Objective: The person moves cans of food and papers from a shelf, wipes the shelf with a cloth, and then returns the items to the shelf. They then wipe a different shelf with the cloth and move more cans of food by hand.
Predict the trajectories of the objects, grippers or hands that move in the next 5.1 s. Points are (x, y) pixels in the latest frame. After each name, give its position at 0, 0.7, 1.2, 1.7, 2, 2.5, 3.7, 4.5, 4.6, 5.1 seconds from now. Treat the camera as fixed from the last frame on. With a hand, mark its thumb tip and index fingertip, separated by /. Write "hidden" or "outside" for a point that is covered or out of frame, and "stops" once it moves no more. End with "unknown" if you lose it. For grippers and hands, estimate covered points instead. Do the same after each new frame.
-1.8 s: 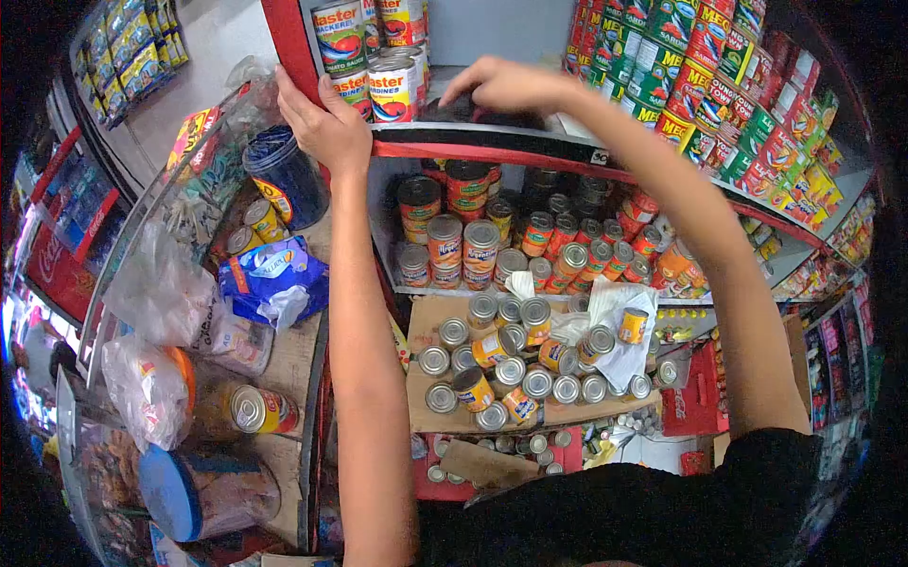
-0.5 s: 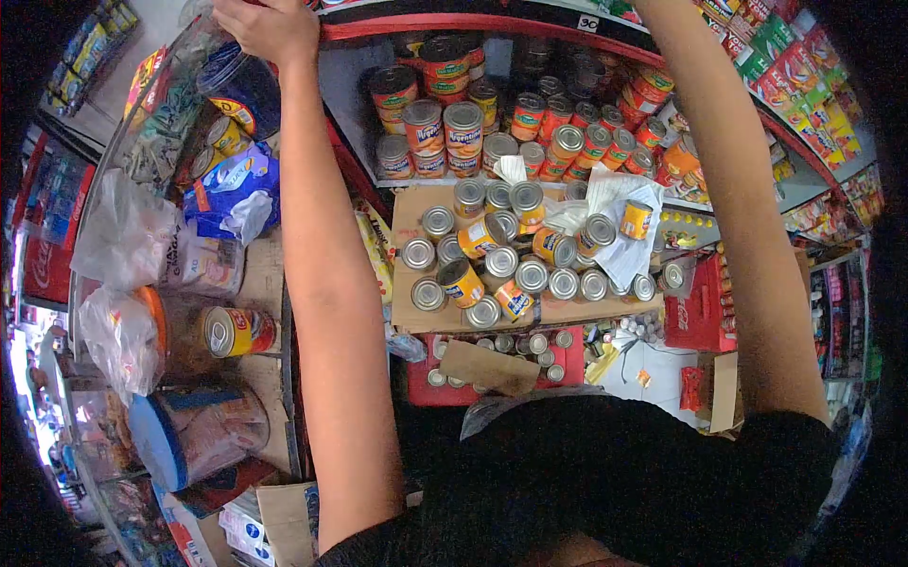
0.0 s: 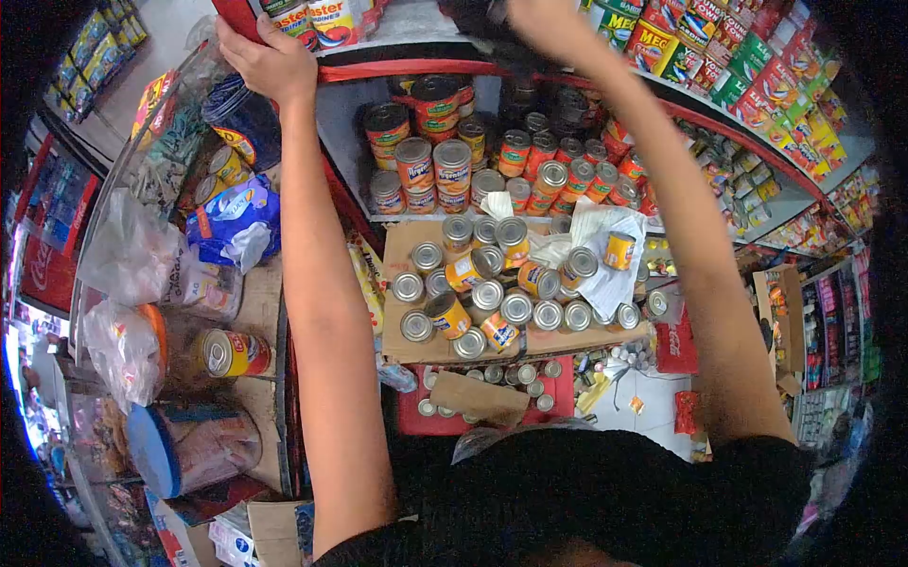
black cloth: (482, 26) (493, 65) (564, 359) (499, 395) stops
small yellow can: (467, 271) (467, 271) (467, 271) (477, 266) (512, 257) (522, 255) hidden hidden hidden hidden
left hand: (270, 13)/(220, 18) (470, 35)/(471, 27) (440, 259)/(437, 247) (481, 285)/(475, 245) (530, 272)/(498, 243) (544, 265)/(516, 237) (443, 259)/(424, 224) (525, 233)/(506, 199) (480, 241)/(467, 211) (455, 284)/(428, 269)
right hand: outside (518, 56)/(496, 42) (596, 344)/(579, 332) (522, 368)/(511, 360) (527, 237)/(513, 218) (523, 250)/(495, 229) (460, 249)/(445, 212) (538, 221)/(528, 198) (515, 231)/(502, 217) (476, 275)/(467, 260)

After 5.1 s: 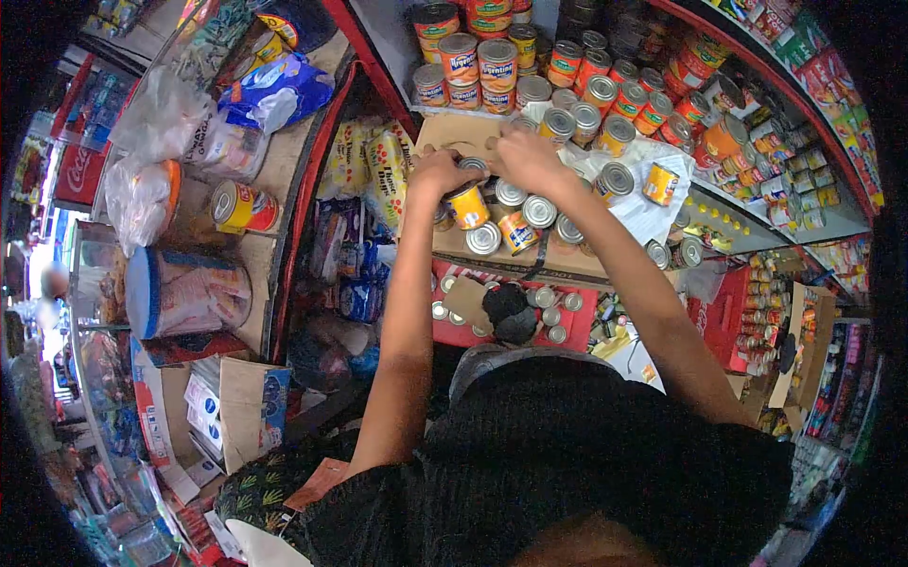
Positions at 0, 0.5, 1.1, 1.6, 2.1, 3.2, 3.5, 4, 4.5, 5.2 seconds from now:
small yellow can: (468, 207) (468, 207) (442, 141) (545, 144) hidden hidden hidden hidden hidden hidden
small yellow can: hidden hidden hidden hidden (474, 196) (569, 156) stops
small yellow can: hidden hidden hidden hidden hidden (534, 208) (526, 218) (573, 226) (613, 220) (626, 233)
left hand: (481, 175)/(457, 158) (457, 153)/(454, 141) (463, 145)/(440, 121) (554, 155)/(545, 122) (464, 223)/(450, 193) (514, 242)/(486, 186) (493, 248)/(489, 208) (508, 250)/(497, 220) (612, 244)/(628, 215) (631, 260)/(656, 234)
right hand: (502, 168)/(497, 153) (492, 171)/(485, 146) (489, 175)/(483, 140) (583, 164)/(589, 133) (495, 211)/(472, 183) (565, 184)/(561, 137) (523, 243)/(512, 216) (569, 251)/(568, 221) (652, 209)/(660, 189) (666, 218)/(676, 196)

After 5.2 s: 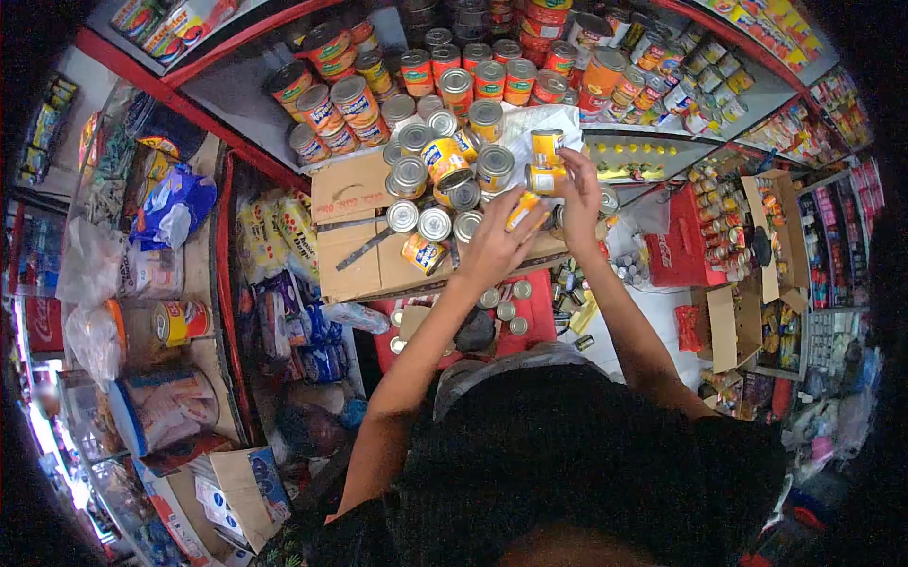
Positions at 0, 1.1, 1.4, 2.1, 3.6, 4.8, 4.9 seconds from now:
white paper sheets: (539, 135) (545, 116) (538, 74) (473, 47) (448, 60) stops
small yellow can: (444, 160) (444, 160) (444, 160) (444, 160) (451, 122) (437, 123) (441, 124)
small yellow can: (522, 211) (546, 188) (543, 169) (535, 167) stops
left hand: (535, 235)/(546, 201) (541, 209)/(570, 175) (543, 194)/(556, 150) (543, 205)/(553, 172) (488, 146)/(462, 133) (450, 122)/(412, 117) (452, 124)/(416, 119)
right hand: (558, 179)/(559, 153) (565, 101)/(576, 99) (597, 62)/(601, 68) (527, 20)/(533, 24) (518, 108)/(528, 78) (501, 122)/(507, 121) (518, 114)/(526, 112)

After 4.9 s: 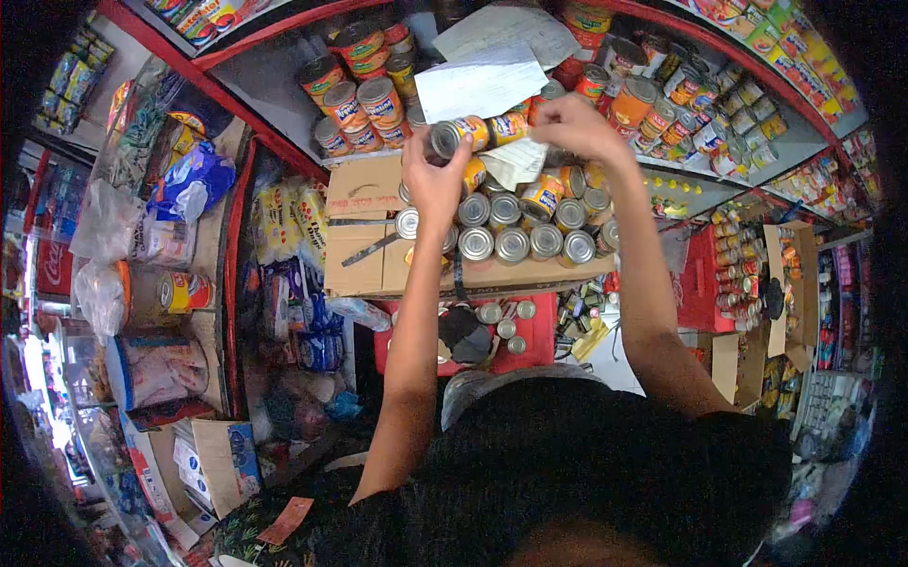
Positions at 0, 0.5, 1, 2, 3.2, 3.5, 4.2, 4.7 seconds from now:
folded paper strip: (514, 162) (546, 52) (479, 86) stops
Master sardines can: hidden hidden hidden (224, 1) (307, 156) (310, 151) (335, 171) (321, 173)
Master sardines can: hidden hidden hidden (235, 18) (346, 163) (350, 163) (339, 163) (339, 163)
small yellow can: (457, 137) (506, 164) hidden hidden hidden hidden hidden hidden
left hand: (467, 140)/(433, 130) (522, 179)/(506, 144) (465, 125)/(450, 95) (259, 128)/(262, 119) (316, 177)/(304, 168) (332, 154)/(314, 158) (354, 186)/(335, 162) (293, 175)/(281, 163)
right hand: (535, 137)/(545, 135) (581, 53)/(588, 56) (518, 121)/(525, 73) (217, 23)/outside (344, 175)/(347, 138) (348, 180)/(351, 144) (196, 44)/(196, 27) (176, 27)/outside

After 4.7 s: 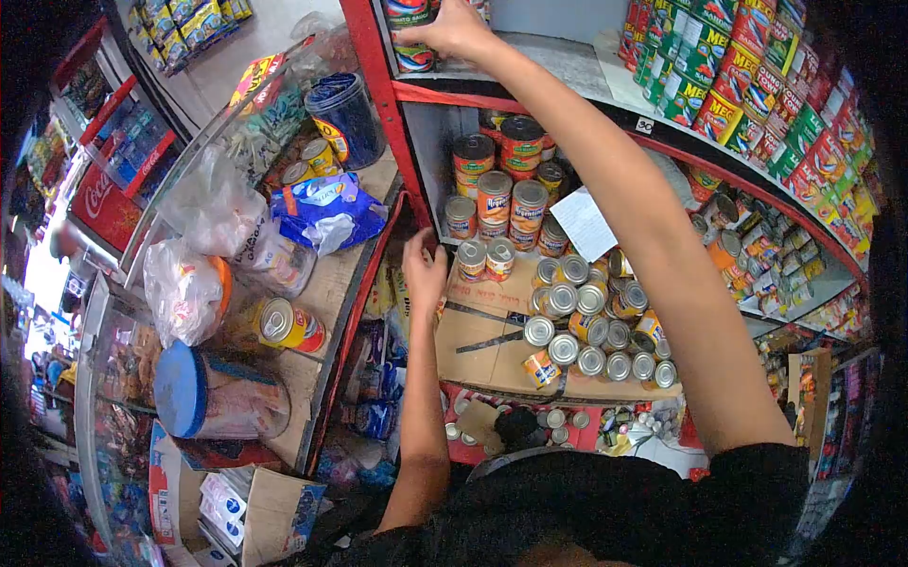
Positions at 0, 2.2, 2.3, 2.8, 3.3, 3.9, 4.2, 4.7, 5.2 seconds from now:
green Master mackerel can: (409, 11) (488, 269) (476, 273) (458, 269) (463, 293) stops
mackerel can with reddish lid: (414, 54) hidden hidden (493, 287) stops
red and white Master can: hidden hidden (543, 146) (537, 228) (522, 240) (507, 262) (485, 310) (482, 317) (482, 318)
red and white Master can: hidden hidden (519, 172) (530, 270) (518, 278) stops
left hand: (441, 250)/(429, 232) (504, 286)/(473, 258) (497, 289)/(468, 262) (483, 278)/(450, 261) (477, 305)/(454, 280) (481, 308)/(449, 275) (495, 326)/(460, 286) (492, 337)/(476, 298) (462, 334)/(443, 304)
right hand: (401, 33)/outside (535, 15)/outside (564, 120)/(573, 85) (525, 262)/(546, 235) (515, 272)/(530, 235) (520, 289)/(523, 250) (505, 331)/(498, 290) (474, 10)/outside (466, 7)/outside

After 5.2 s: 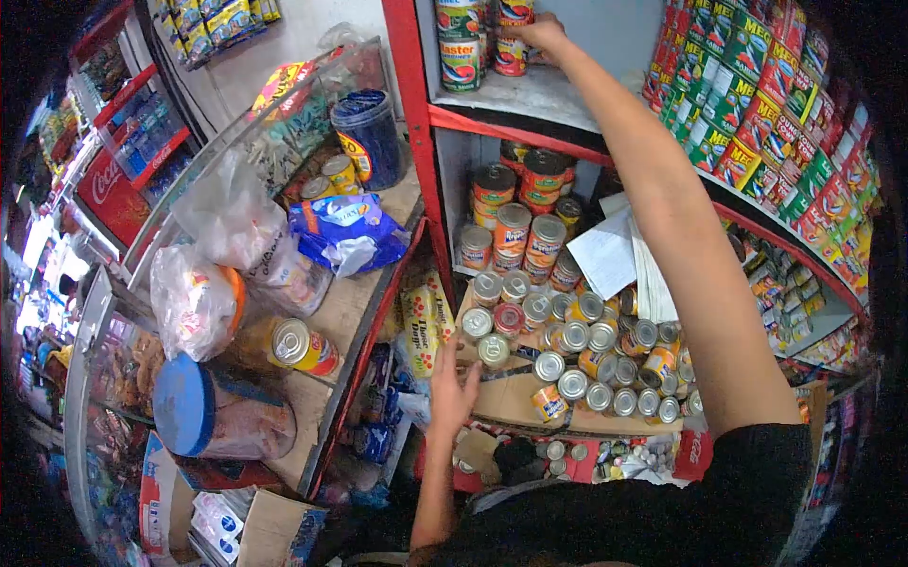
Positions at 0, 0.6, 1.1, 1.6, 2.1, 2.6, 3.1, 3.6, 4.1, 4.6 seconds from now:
red and white Master can: (514, 11) (641, 235) (485, 367) (465, 364) stops
red and white Master can: (511, 54) (574, 292) (527, 352) (526, 348) (534, 346) stops
green Master mackerel can: (457, 17) (457, 17) (457, 17) (457, 17) (457, 17) (465, 7) (592, 155) (487, 373) (496, 391) (497, 381)
mackerel can with reddish lid: (460, 64) (460, 64) (460, 64) (460, 64) (460, 64) (464, 69) (560, 258) (528, 385) (523, 378) (526, 377)
left hand: (477, 366)/(460, 335) (516, 335)/(512, 313) (509, 381)/(480, 352) (478, 377)/(451, 347) (479, 365)/(443, 332) (463, 349)/(440, 326) (546, 331)/(481, 256) (504, 397)/(481, 347) (497, 408)/(489, 369) (507, 401)/(486, 361)
right hand: (499, 34)/(518, 25) (595, 293)/(603, 246) (527, 373)/(524, 334) (524, 361)/(521, 331) (508, 58)/(516, 36) (443, 48)/(478, 30) (565, 239)/(562, 176) (526, 405)/(524, 365) (525, 395)/(520, 364) (543, 333)/(532, 313)

